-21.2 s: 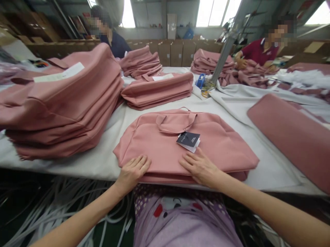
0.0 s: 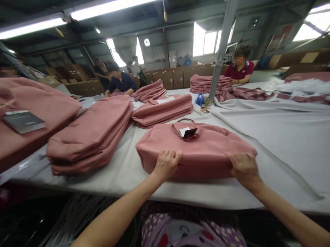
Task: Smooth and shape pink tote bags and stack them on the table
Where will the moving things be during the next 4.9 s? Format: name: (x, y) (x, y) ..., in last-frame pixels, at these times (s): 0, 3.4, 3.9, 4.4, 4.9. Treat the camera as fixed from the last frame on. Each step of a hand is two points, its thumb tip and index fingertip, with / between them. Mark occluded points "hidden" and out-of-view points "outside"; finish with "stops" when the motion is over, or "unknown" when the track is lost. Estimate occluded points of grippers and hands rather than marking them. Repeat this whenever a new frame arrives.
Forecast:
pink tote bag with open white hang tag: (196, 151) (193, 145) (179, 147) (173, 147) (175, 146)
left hand: (179, 161)/(181, 151) (214, 163)/(217, 149) (223, 156)/(235, 140) (217, 165)/(227, 148) (218, 169)/(228, 152)
right hand: (227, 160)/(223, 151) (219, 160)/(225, 154) (241, 174)/(238, 184) (230, 155)/(231, 164) (234, 140)/(233, 135)

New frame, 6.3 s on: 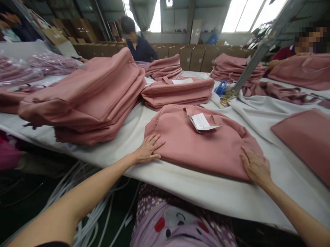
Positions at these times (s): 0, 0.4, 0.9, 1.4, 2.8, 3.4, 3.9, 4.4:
pink tote bag with open white hang tag: (202, 142) (202, 144) (191, 141) (188, 153) (187, 149) (207, 154) (191, 150) (191, 143)
left hand: (159, 155)/(163, 142) (154, 140)/(149, 131) (157, 132)/(144, 125) (158, 151)/(156, 136) (222, 191)/(229, 178) (164, 163)/(170, 150) (189, 174)/(197, 162) (208, 181)/(214, 174)
right hand: (243, 155)/(243, 147) (245, 154)/(264, 152) (244, 153)/(261, 152) unknown

